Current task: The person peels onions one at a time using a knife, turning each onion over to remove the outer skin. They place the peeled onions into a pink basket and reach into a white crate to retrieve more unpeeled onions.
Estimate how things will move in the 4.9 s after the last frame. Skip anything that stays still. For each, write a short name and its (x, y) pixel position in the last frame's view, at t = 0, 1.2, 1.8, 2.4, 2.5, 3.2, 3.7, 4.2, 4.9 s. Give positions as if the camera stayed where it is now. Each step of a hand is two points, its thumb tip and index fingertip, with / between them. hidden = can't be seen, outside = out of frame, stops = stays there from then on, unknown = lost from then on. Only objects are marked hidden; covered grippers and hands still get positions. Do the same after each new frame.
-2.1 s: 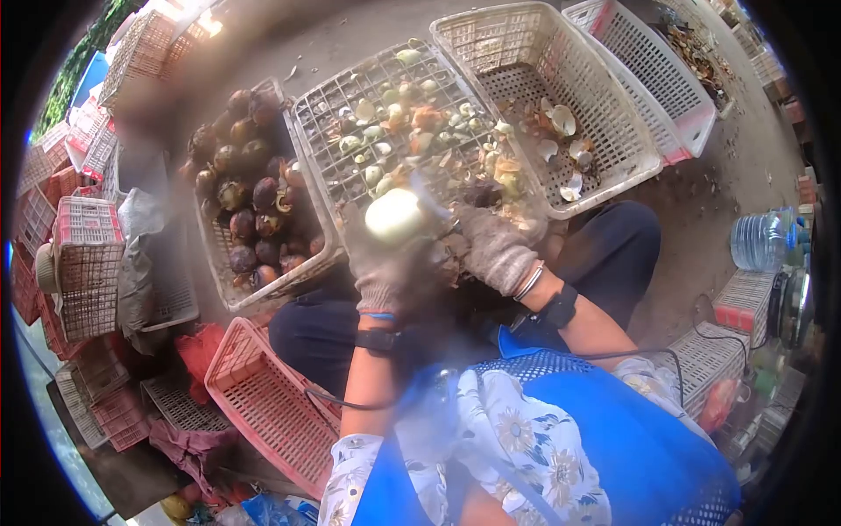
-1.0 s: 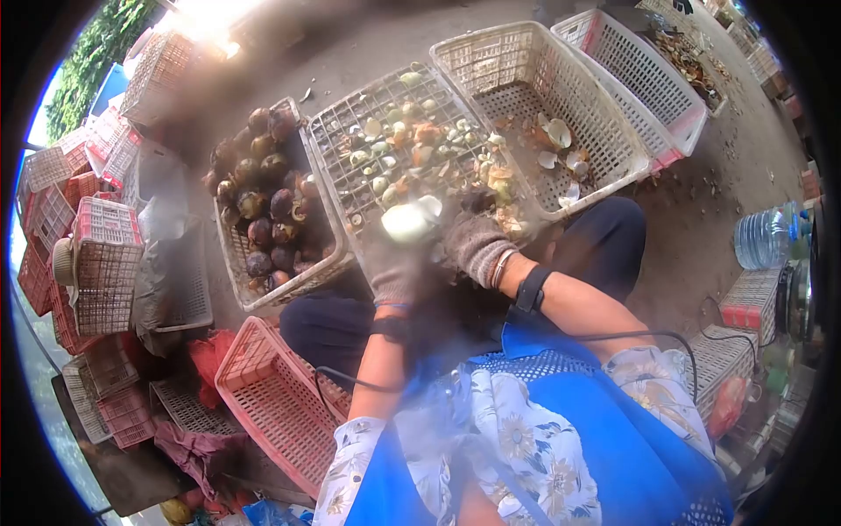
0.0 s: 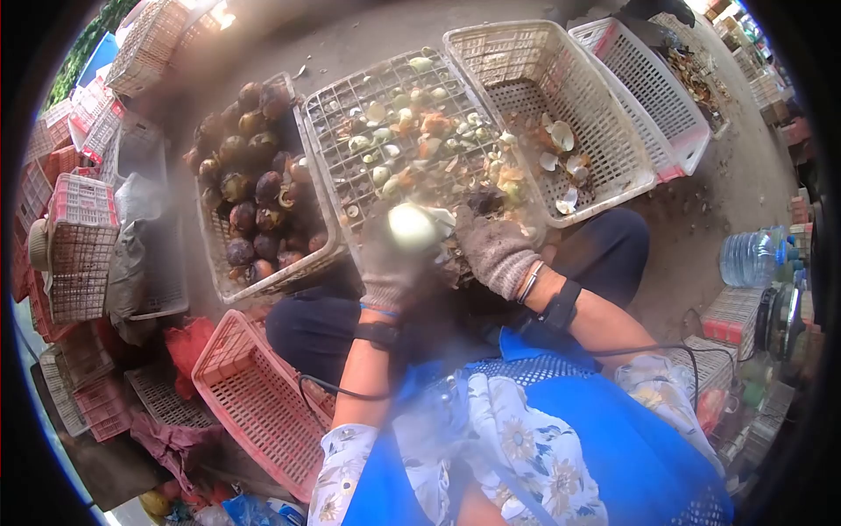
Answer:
pale peeled onion: (411, 227) (394, 232) (421, 208) (406, 224) (404, 224) (390, 258) (221, 383) (241, 383) (264, 383)
curved knife: (445, 217) (448, 223) hidden hidden hidden (453, 227) (465, 219) (388, 241) (351, 208)
large white curled peel: hidden (422, 197) (444, 175) (406, 191) (402, 185) (433, 198) stops
left hand: (441, 251)/(389, 200) (448, 252)/(387, 219) (462, 230)/(400, 193) (447, 233)/(381, 192) (447, 233)/(383, 191) (425, 293)/(399, 251) (245, 417)/(233, 385) (234, 347)/(225, 346) (279, 140)/(261, 137)
right hand: (469, 239)/(469, 217) (450, 263)/(466, 237) (471, 238)/(471, 228) (457, 246)/(459, 234) (453, 242)/(455, 232) (470, 242)/(470, 240) (484, 244)/(490, 235) (402, 271)/(410, 257) (357, 238)/(348, 228)

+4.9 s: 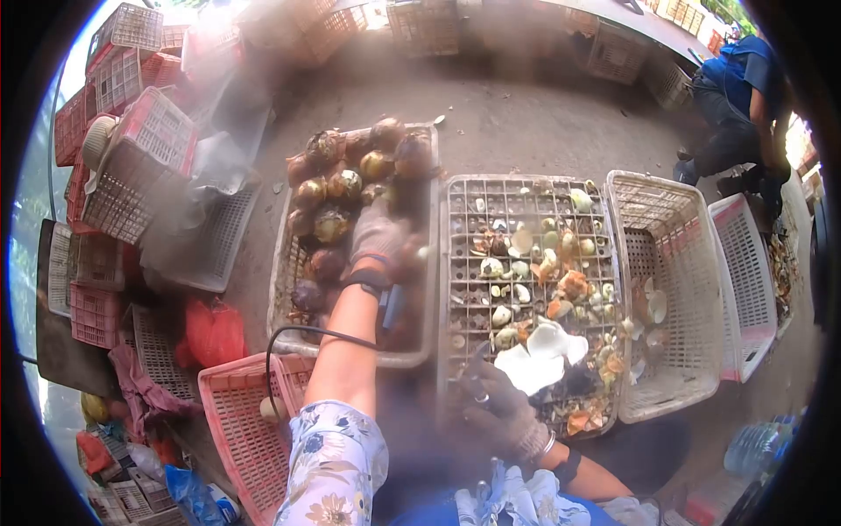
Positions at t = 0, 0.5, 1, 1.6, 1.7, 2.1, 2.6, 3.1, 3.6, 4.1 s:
curved knife: (476, 371) (528, 349) (694, 335) (579, 330) (591, 353) (558, 387) (543, 419) (542, 431) (550, 436) (549, 409)
reddish-brown onion: (413, 155) (420, 143) (408, 158) (516, 324) (545, 360) (522, 393) (510, 404) (509, 402) (516, 406) (520, 395)
large white curled peel: (540, 358) (540, 358) (670, 320) (656, 334) stops
left hand: (411, 222)/(390, 203) (428, 156)/(424, 140) (419, 174)/(395, 163) (523, 342)/(514, 290) (545, 385)/(541, 322) (528, 431)/(519, 374) (516, 441)/(533, 405) (531, 438)/(514, 378) (543, 440)/(524, 382) (552, 428)/(528, 371)
right hand: (472, 410)/(463, 389) (506, 371)/(511, 345) (672, 342)/(682, 333) (573, 353)/(562, 342) (581, 372)/(571, 358) (542, 419)/(549, 403) (545, 449)/(553, 422) (545, 453)/(544, 437) (549, 458)/(552, 445) (550, 446)/(550, 436)

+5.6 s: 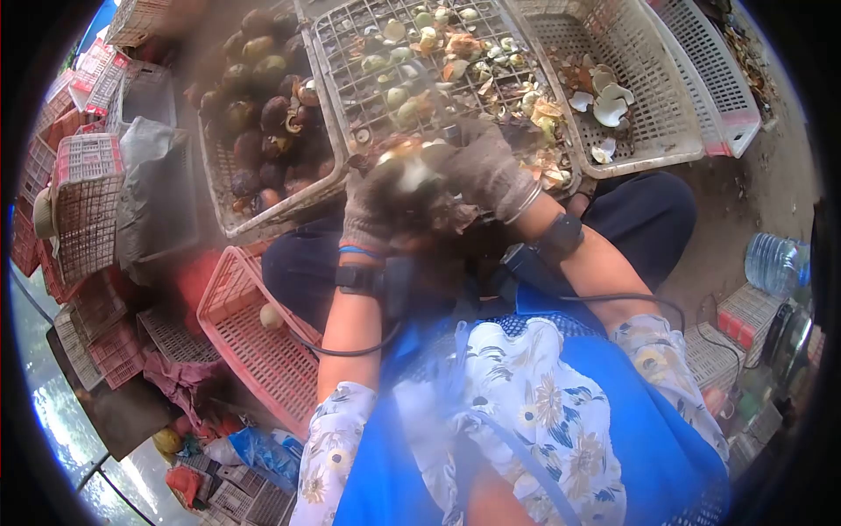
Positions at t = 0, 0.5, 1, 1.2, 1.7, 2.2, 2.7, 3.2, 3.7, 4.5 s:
curved knife: (451, 134) (556, 84) (490, 130) (474, 135) (475, 146) (459, 168) (457, 150) (456, 132) (455, 114) (514, 80)
reddish-brown onion: (405, 168) (396, 137) (449, 127) (441, 126) (426, 125) (421, 137) (429, 144) (413, 135) (415, 137) (418, 105)
left hand: (400, 167)/(401, 145) (339, 155)/(376, 117) (433, 144)/(419, 116) (449, 146)/(421, 112) (457, 161)/(404, 110) (457, 166)/(405, 118) (449, 173)/(403, 123) (425, 134)/(405, 124) (422, 168)/(396, 124) (406, 85)/(397, 96)
right hand: (434, 154)/(450, 146) (535, 94)/(549, 81) (462, 158)/(467, 128) (457, 155)/(469, 134) (468, 162)/(467, 143) (464, 193)/(466, 178) (465, 181)/(463, 170) (501, 199)/(504, 191) (434, 130)/(434, 126) (491, 110)/(487, 107)

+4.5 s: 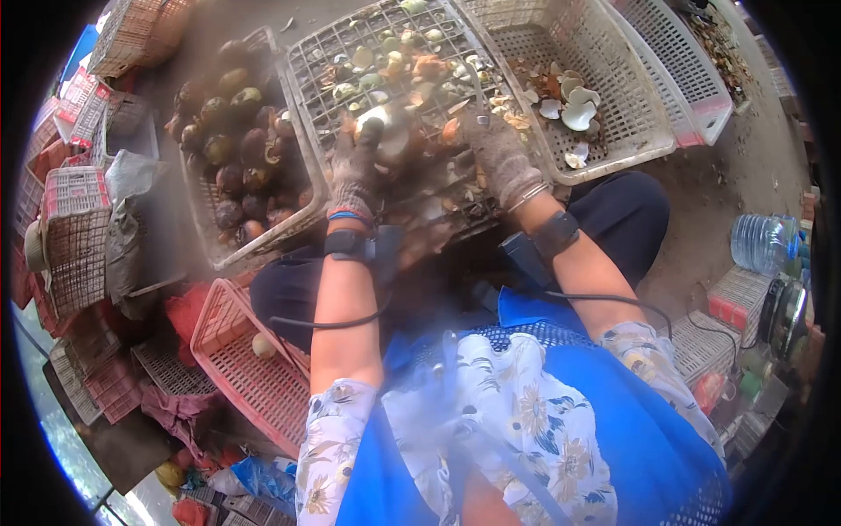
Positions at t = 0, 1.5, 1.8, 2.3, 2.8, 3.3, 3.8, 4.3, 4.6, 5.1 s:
curved knife: (478, 99) (401, 181) (406, 189) (421, 176) (434, 164) (447, 153) (459, 176) (438, 202) (464, 166) (453, 141)
reddish-brown onion: (385, 134) (377, 137) (377, 137) (386, 116) (379, 121) (406, 157) (413, 191) (397, 212) (422, 195) (396, 175)
left hand: (374, 114)/(368, 124) (303, 103)/(263, 80) (309, 123)/(284, 119) (410, 150)/(359, 106) (402, 148)/(356, 111) (444, 195)/(389, 143) (433, 226)/(398, 167) (434, 237)/(378, 187) (444, 244)/(398, 174) (429, 203)/(382, 164)
right hand: (457, 131)/(455, 128) (377, 262)/(388, 216) (383, 242)/(409, 193) (420, 127)/(431, 116) (406, 126)/(407, 115) (430, 174)/(432, 159) (455, 201)/(450, 180) (435, 218)/(428, 197) (446, 175)/(448, 165) (437, 152)/(443, 140)

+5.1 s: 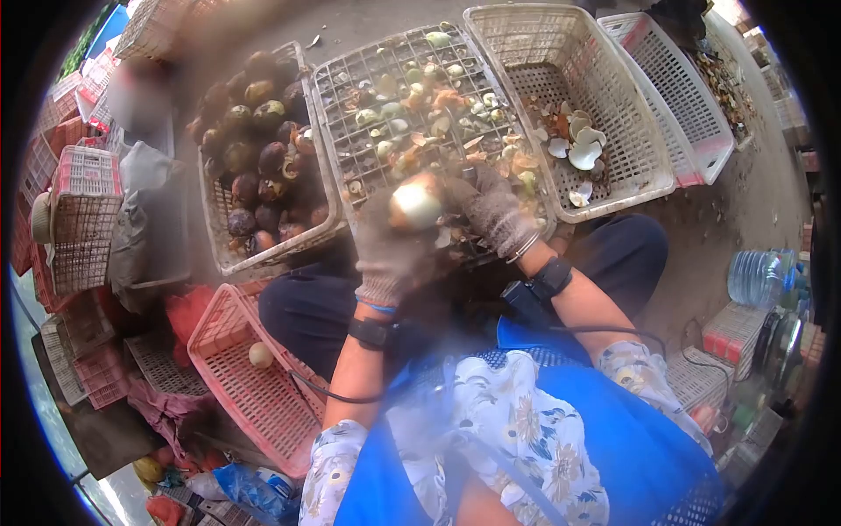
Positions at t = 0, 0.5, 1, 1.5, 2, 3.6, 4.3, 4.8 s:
curved knife: (468, 176) (451, 201) (445, 210) (431, 207) (424, 190) (468, 163) (441, 194) (444, 210)
reddish-brown onion: (417, 204) (422, 197) (417, 186) (387, 175) (387, 174) (401, 179) (397, 178) (390, 182)
left hand: (442, 232)/(402, 192) (437, 224)/(404, 186) (425, 214)/(395, 178) (403, 193)/(399, 177) (396, 197)/(389, 177) (417, 211)/(399, 166) (394, 213)/(395, 162) (410, 225)/(391, 181)
right hand: (453, 185)/(458, 174) (463, 243)/(452, 229) (447, 242)/(455, 232) (453, 246)/(461, 229) (448, 226)/(455, 202) (464, 192)/(466, 172) (474, 211)/(462, 190) (446, 225)/(449, 200)

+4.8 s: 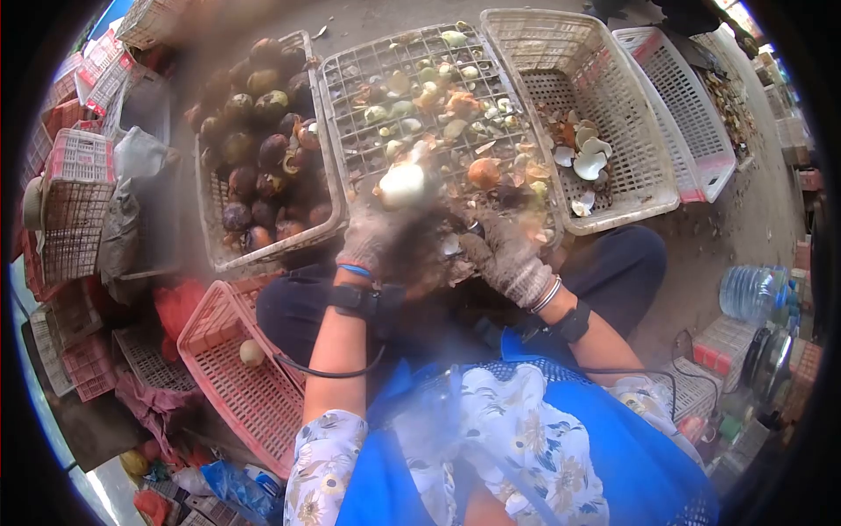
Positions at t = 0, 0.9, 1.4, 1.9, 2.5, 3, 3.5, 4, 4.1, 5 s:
curved knife: (460, 220) hidden hidden hidden (518, 209) hidden hidden hidden hidden hidden
reddish-brown onion: (405, 187) (443, 179) (438, 185) (437, 190) (455, 204) (446, 186) (444, 181) (468, 196) (468, 208) (443, 201)
left hand: (420, 231)/(403, 185) (457, 206)/(423, 169) (452, 215)/(421, 178) (453, 215)/(427, 180) (462, 233)/(441, 189) (462, 222)/(438, 168) (452, 213)/(433, 164) (464, 235)/(444, 187) (470, 239)/(452, 190) (460, 232)/(430, 190)
right hand: (462, 235)/(466, 209) (485, 202)/(486, 189) (489, 212)/(489, 183) (525, 230)/(519, 216) (525, 225)/(530, 207) (523, 222)/(513, 190) (491, 202)/(483, 172) (495, 210)/(498, 205) (497, 219)/(507, 201) (474, 235)/(479, 213)

